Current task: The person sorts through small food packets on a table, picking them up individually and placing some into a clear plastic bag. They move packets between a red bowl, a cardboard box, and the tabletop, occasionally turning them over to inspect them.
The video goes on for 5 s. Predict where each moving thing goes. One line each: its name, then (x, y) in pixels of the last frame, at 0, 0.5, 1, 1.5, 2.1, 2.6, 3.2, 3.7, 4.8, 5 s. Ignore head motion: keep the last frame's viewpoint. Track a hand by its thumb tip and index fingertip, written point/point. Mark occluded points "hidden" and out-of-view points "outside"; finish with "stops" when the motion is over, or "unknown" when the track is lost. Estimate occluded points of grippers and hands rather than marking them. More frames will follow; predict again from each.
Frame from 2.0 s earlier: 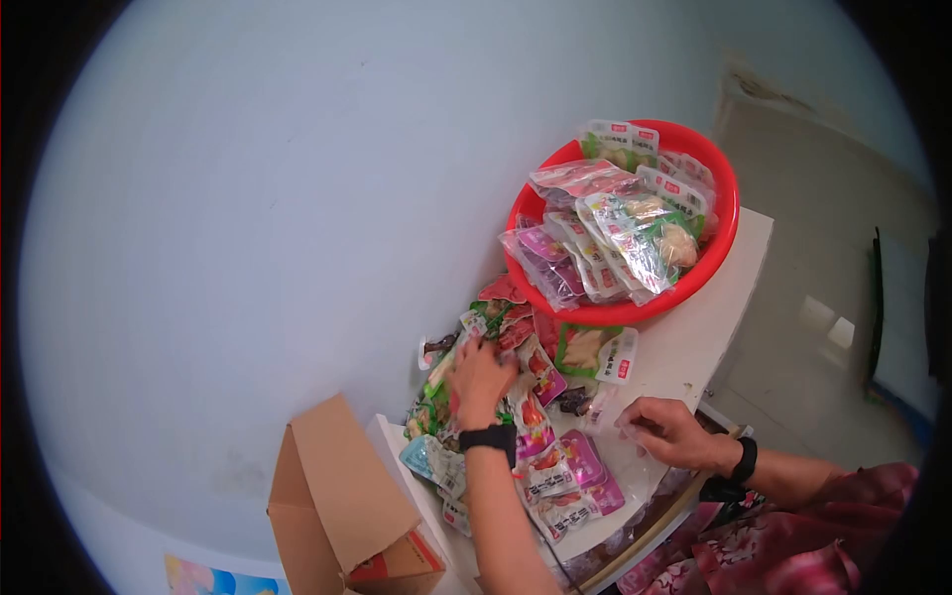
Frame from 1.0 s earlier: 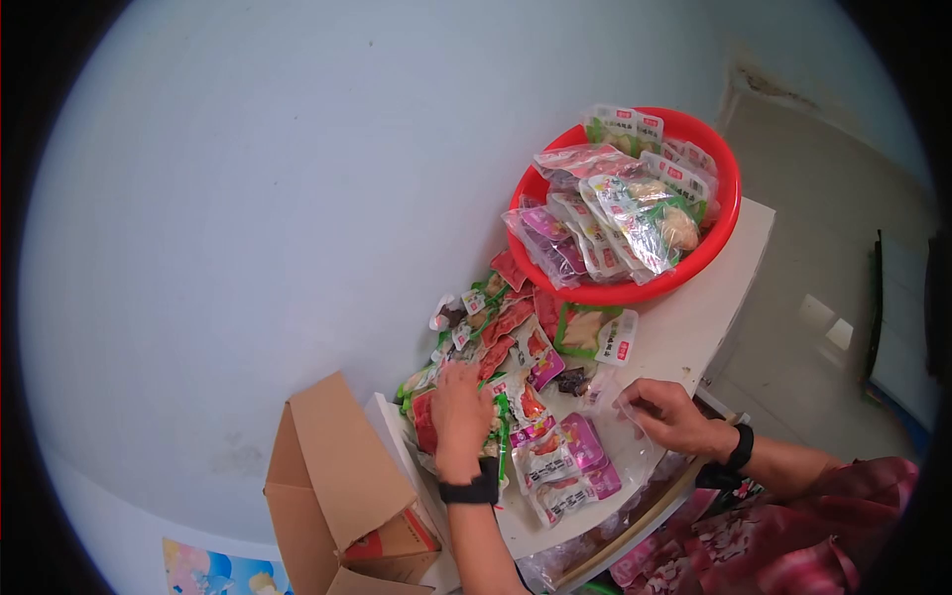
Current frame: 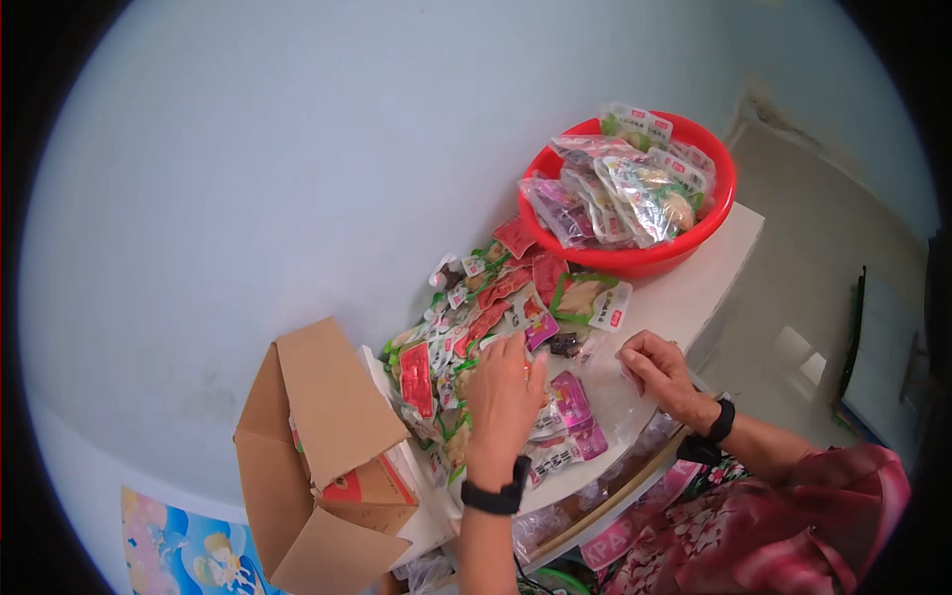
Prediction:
purple and white snack packet: (534, 321) (531, 302) (484, 315) (553, 435) (607, 509) (642, 483) (696, 355) (640, 402) (557, 416) (557, 417)
clear plastic bag of purple packets: (573, 416) (597, 402) (589, 409) (601, 416) (601, 416) (601, 416) (601, 416) (583, 427) (556, 446) (558, 441)
left hand: (542, 359)/(522, 338) (562, 322)/(523, 308) (470, 315)/(477, 309) (532, 461)/(534, 442) (603, 488)/(585, 444) (643, 501)/(592, 464) (635, 442)/(604, 434) (632, 440)/(631, 438) (620, 426)/(613, 421) (614, 440)/(596, 427)
right hand: (627, 355)/(623, 361) (628, 361)/(623, 365) (630, 360)/(626, 364) (657, 400)/(642, 407) (639, 468)/(623, 442) (665, 461)/(646, 428) (727, 349)/(714, 338) (671, 386)/(658, 379) (598, 430)/(594, 426) (602, 431)/(604, 422)

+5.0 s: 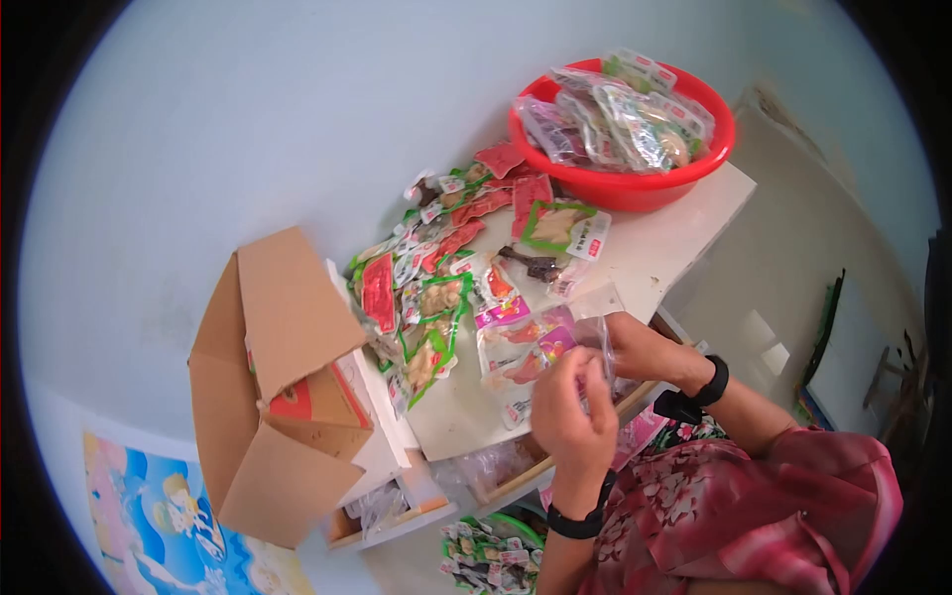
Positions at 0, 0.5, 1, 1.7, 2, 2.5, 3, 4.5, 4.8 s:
clear plastic bag of purple packets: (535, 354) (602, 323) (618, 318) (538, 349) (480, 374) (521, 374) (541, 340) (555, 352) (550, 351)
left hand: (593, 365)/(574, 349) (554, 382)/(524, 352) (571, 381)/(534, 349) (552, 395)/(500, 372) (545, 390)/(445, 393) (544, 367)/(503, 338) (550, 360)/(516, 337) (447, 363)/(452, 331) (451, 368)/(462, 334)
right hand: (577, 359)/(579, 350) (632, 359)/(624, 341) (624, 350)/(631, 267) (531, 341)/(484, 293) (475, 351)/(387, 339) (513, 326)/(453, 320) (570, 353)/(549, 260) (528, 289)/(518, 274) (557, 317)/(524, 264)

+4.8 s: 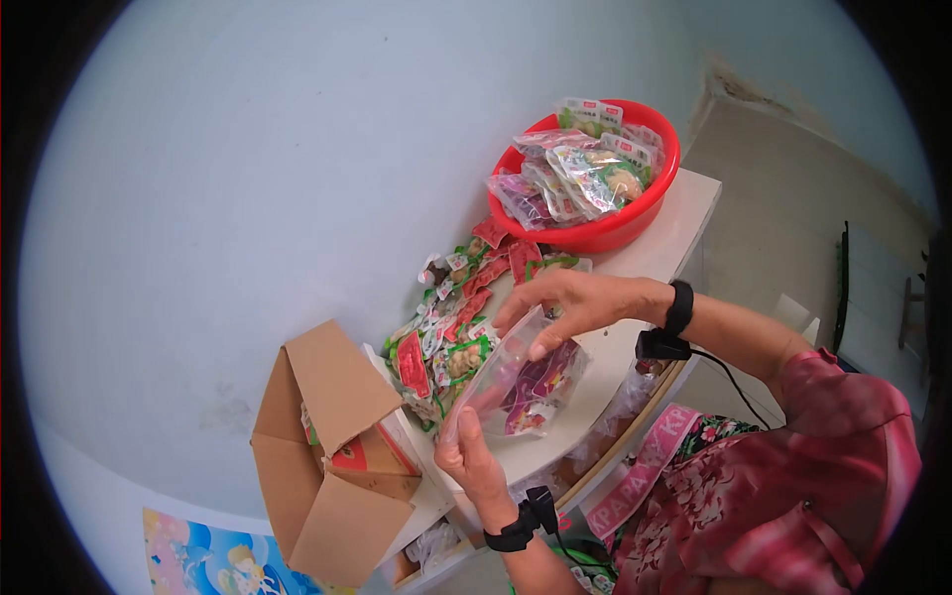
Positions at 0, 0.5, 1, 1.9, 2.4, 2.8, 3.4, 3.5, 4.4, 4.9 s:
clear plastic bag of purple packets: (524, 384) (520, 376) (496, 397) (518, 405) (521, 411) (529, 399) (526, 400) (514, 380) (605, 146) (620, 144)
left hand: (463, 410)/(471, 385) (540, 406)/(471, 383) (544, 430)/(510, 401) (547, 416)/(521, 404) (545, 429)/(494, 414) (527, 415)/(486, 393) (491, 402)/(493, 409) (469, 384)/(476, 386) (577, 142)/(557, 129) (591, 208)/(575, 191)
right hand: (533, 358)/(505, 323) (564, 387)/(542, 351) (543, 397)/(522, 373) (516, 391)/(513, 386) (524, 386)/(538, 381) (532, 384)/(536, 379) (574, 326)/(577, 328) (592, 329)/(595, 333) (595, 371)/(591, 368) (600, 367)/(596, 364)

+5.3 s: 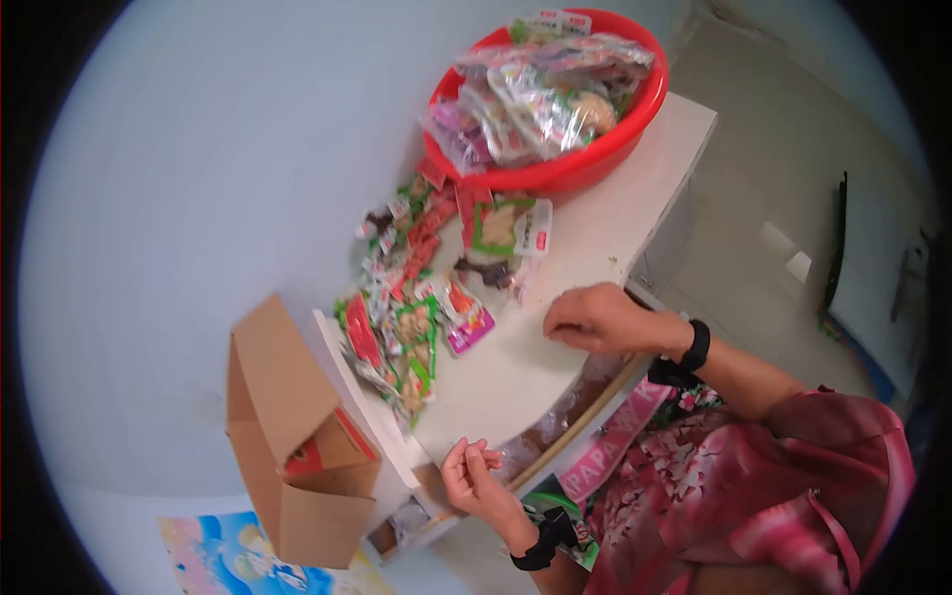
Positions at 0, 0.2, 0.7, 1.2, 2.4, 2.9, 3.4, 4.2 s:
empty clear plastic bag: hidden hidden (484, 474) (515, 444) (494, 484) (527, 421) (526, 424) (474, 400)
left hand: (468, 451)/(463, 440) (496, 472)/(488, 464) (512, 468)/(502, 464) (540, 427)/(535, 426) (422, 544)/(420, 528) (464, 510)/(459, 473) (462, 485)/(465, 471) (465, 481)/(406, 487)
right hand: (564, 338)/(555, 332) (557, 339)/(551, 332) (551, 336)/(545, 331) (550, 335)/(543, 328) (551, 449)/(522, 432) (552, 335)/(555, 355) (565, 367)/(564, 376) (522, 325)/(542, 332)

